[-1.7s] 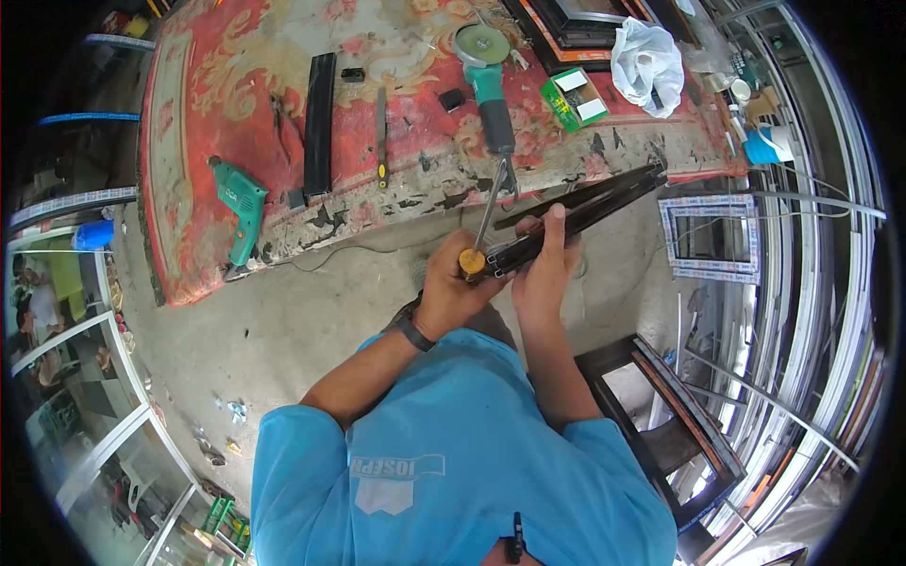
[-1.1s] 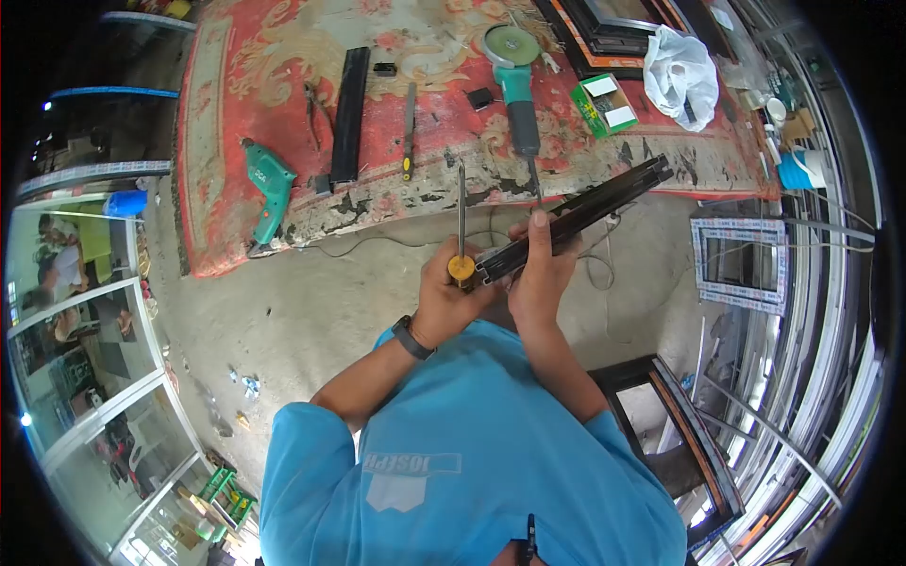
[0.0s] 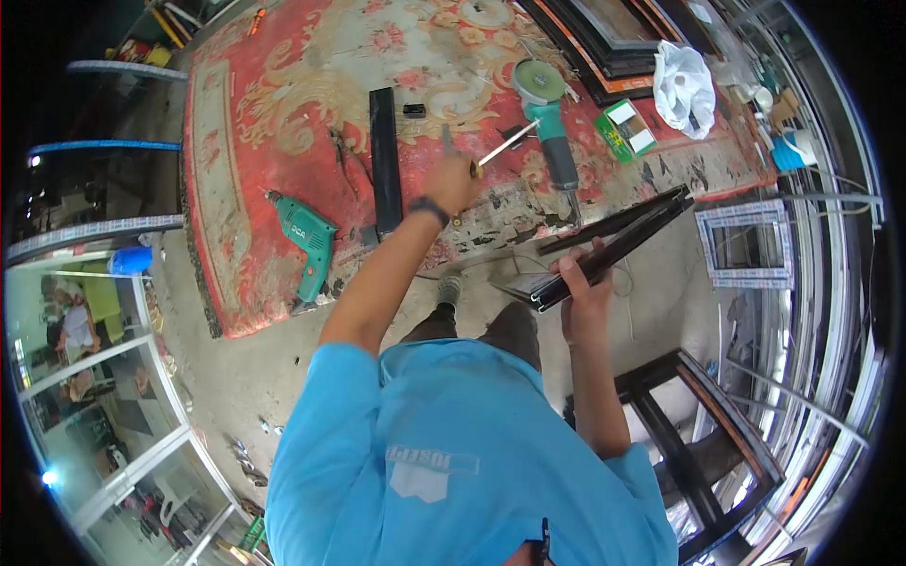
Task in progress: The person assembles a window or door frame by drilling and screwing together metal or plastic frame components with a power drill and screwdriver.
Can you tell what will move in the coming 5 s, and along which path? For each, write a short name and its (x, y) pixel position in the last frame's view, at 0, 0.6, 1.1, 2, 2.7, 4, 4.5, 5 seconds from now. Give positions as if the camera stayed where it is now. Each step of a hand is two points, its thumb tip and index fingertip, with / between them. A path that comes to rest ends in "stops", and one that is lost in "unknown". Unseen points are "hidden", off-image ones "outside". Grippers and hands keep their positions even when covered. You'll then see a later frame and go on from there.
yellow and black screwdriver: (488, 157) (448, 214) (489, 241) (504, 249) (497, 246) (500, 243) (417, 317) (421, 319)
partly assembled black metal frame: (614, 243) (591, 238) (573, 231) (588, 229) stops
left hand: (474, 176)/(470, 172) (474, 248)/(476, 243) (501, 280)/(503, 275) (505, 280)/(498, 270) (507, 282)/(502, 274) (507, 281)/(497, 273) (402, 340)/(413, 315) (408, 342)/(420, 319)
right hand: (564, 261)/(593, 239) (556, 242)/(585, 225) (555, 232)/(574, 220) (555, 233)/(584, 220) (558, 234)/(584, 220) (559, 230)/(583, 218) stops

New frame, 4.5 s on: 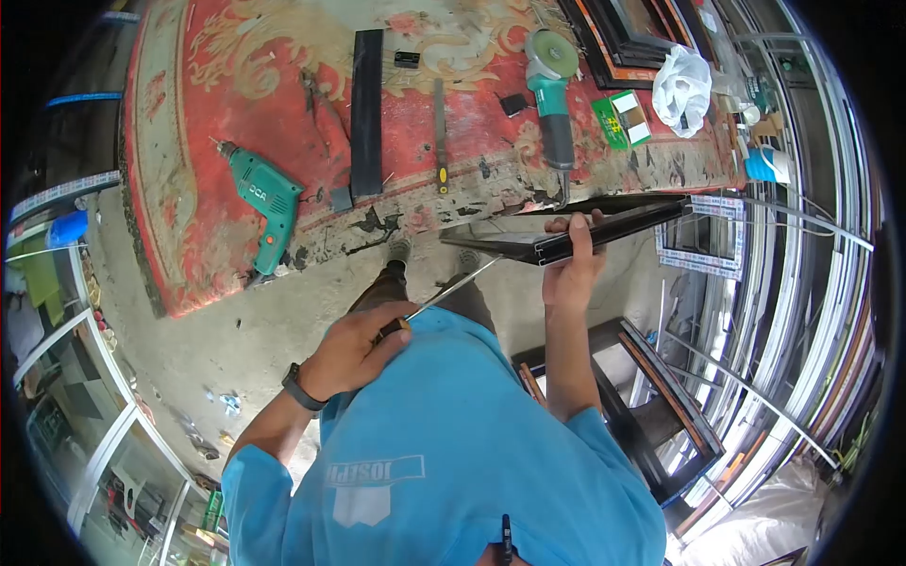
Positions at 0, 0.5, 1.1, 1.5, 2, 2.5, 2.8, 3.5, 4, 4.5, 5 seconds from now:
yellow and black screwdriver: (422, 308) (425, 310) (429, 312) (431, 304) (443, 271) (430, 289) (418, 289) (439, 325) (441, 323) (440, 313) (431, 308)
partly assembled black metal frame: (602, 228) (603, 229) (603, 229) (612, 228) (617, 207) (634, 228) (629, 220) (635, 241) (634, 232) (631, 238) (632, 229)
left hand: (405, 336)/(415, 306) (412, 337)/(422, 309) (412, 333)/(429, 314) (414, 325)/(426, 299) (400, 308)/(404, 280) (432, 306)/(435, 279) (424, 307)/(428, 280) (398, 350)/(409, 337) (412, 348)/(421, 319) (402, 328)/(422, 308) (408, 323)/(418, 291)
right hand: (575, 221)/(592, 208) (575, 221)/(592, 208) (576, 223)/(593, 209) (582, 223)/(595, 210) (554, 213)/(588, 218) (572, 242)/(591, 228) (566, 228)/(595, 227) (588, 249)/(609, 232) (591, 230)/(598, 226) (605, 238)/(603, 230) (608, 228)/(603, 222)

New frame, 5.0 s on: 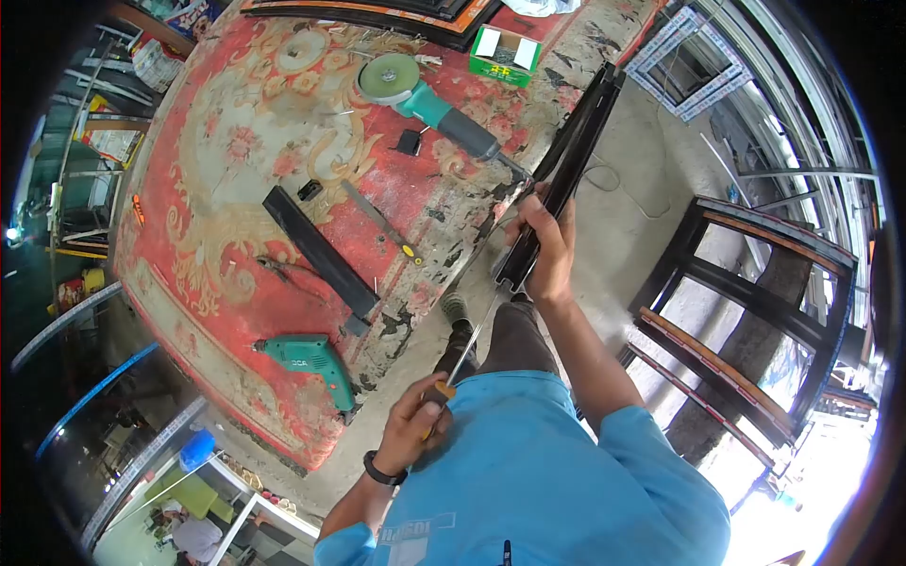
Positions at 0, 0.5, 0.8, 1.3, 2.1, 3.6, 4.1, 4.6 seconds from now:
yellow and black screwdriver: (450, 379) (440, 368) (429, 363) (432, 361) (440, 361) (459, 360) (460, 361) (468, 362)
partly assembled black metal frame: (563, 173) (562, 173) (559, 168) (555, 171) (565, 170) (584, 179) (592, 181) (598, 178)
left hand: (435, 405)/(432, 372) (421, 397)/(426, 370) (410, 402)/(421, 373) (395, 390)/(421, 370) (413, 395)/(435, 369) (445, 403)/(435, 364) (440, 401)/(438, 364) (451, 400)/(448, 361)
right hand: (532, 202)/(537, 190) (530, 201)/(532, 189) (525, 200)/(529, 190) (522, 200)/(527, 190) (537, 196)/(539, 187) (558, 200)/(554, 191) (563, 203)/(560, 195) (572, 198)/(564, 194)

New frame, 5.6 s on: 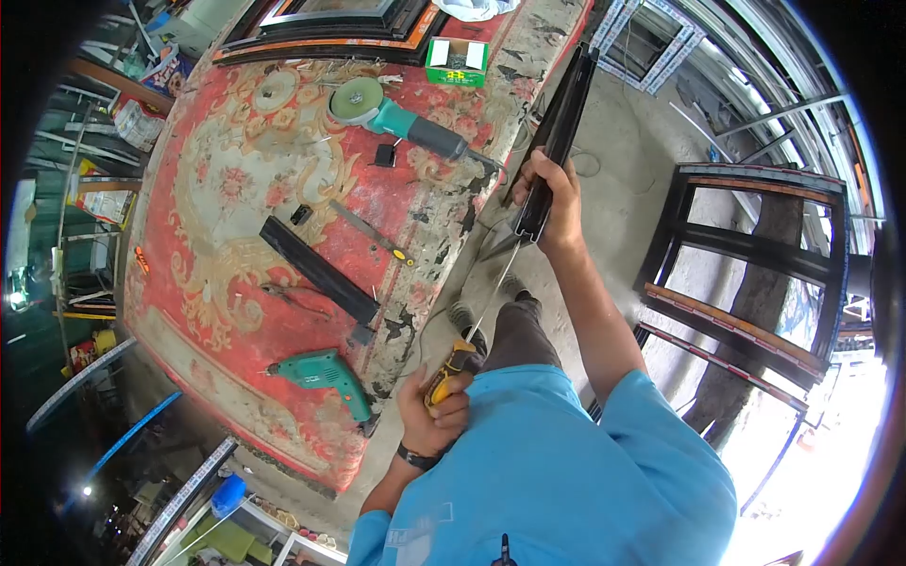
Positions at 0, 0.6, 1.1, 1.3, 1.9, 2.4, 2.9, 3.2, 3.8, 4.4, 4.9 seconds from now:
yellow and black screwdriver: (470, 335) (471, 341) (470, 351) (474, 351) (425, 386) (476, 253) (436, 354) (438, 375) (436, 376) (434, 377) (428, 386)
partly assembled black metal frame: (558, 139) (553, 145) (553, 159) (558, 159) (553, 161) (555, 189) (532, 182) (519, 186) stops
left hand: (443, 377)/(460, 347) (458, 391)/(458, 353) (463, 397)/(455, 353) (458, 402)/(453, 357) (462, 394)/(448, 382) (519, 289)/(496, 271) (438, 393)/(419, 364) (436, 414)/(420, 387) (432, 413)/(420, 385) (430, 413)/(418, 385) (425, 425)/(411, 396)
right hand: (540, 154)/(535, 158) (536, 163)/(532, 169) (532, 179)/(527, 178) (535, 181)/(530, 179) (547, 164)/(533, 169) (536, 195)/(526, 211) (513, 197)/(510, 199) (501, 197)/(500, 193) (503, 197)/(497, 188) (500, 193)/(497, 187) (499, 195)/(498, 180)

